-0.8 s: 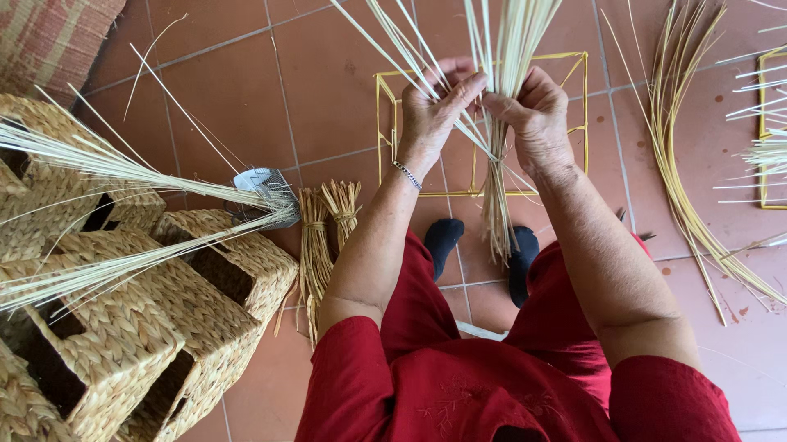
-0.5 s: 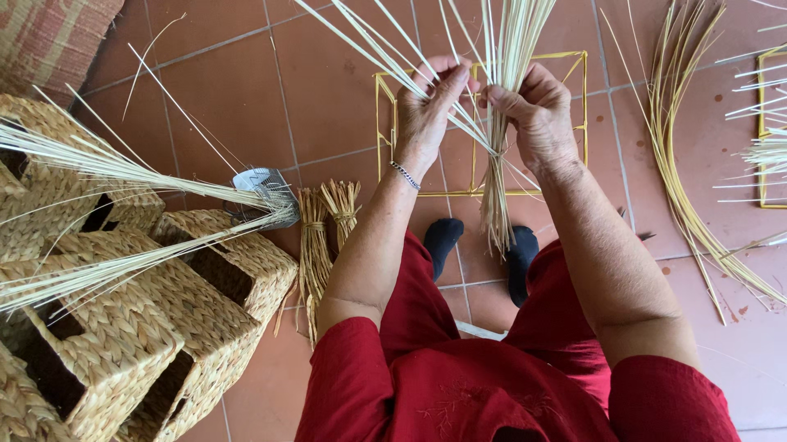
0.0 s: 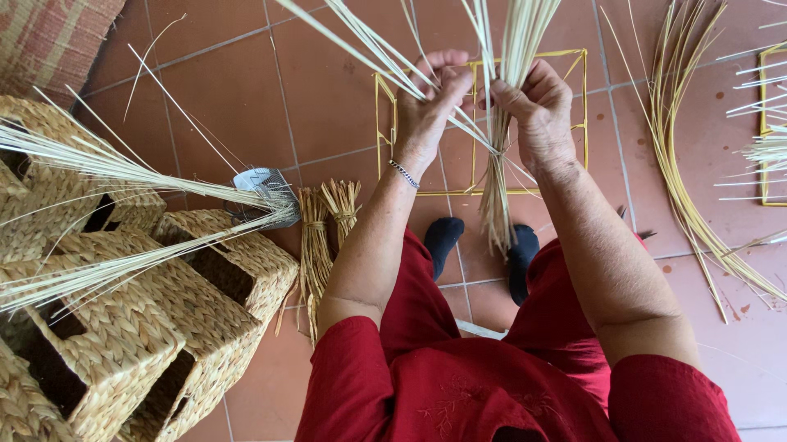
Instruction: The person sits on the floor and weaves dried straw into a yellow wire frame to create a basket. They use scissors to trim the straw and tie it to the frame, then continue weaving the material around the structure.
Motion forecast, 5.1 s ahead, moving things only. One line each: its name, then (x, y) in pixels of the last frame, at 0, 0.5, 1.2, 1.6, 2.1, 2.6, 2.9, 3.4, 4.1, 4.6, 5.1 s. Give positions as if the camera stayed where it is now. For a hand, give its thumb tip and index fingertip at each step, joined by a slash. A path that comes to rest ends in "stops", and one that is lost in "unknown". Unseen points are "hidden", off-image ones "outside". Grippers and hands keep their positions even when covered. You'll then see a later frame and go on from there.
left hand: (469, 78)/(464, 61) (467, 74)/(467, 63) (472, 72)/(468, 57) (460, 67)/(465, 55) (467, 69)/(469, 60) (459, 62)/(462, 51) (480, 78)/(475, 60) (465, 68)/(470, 62) (473, 77)/(472, 63) stops

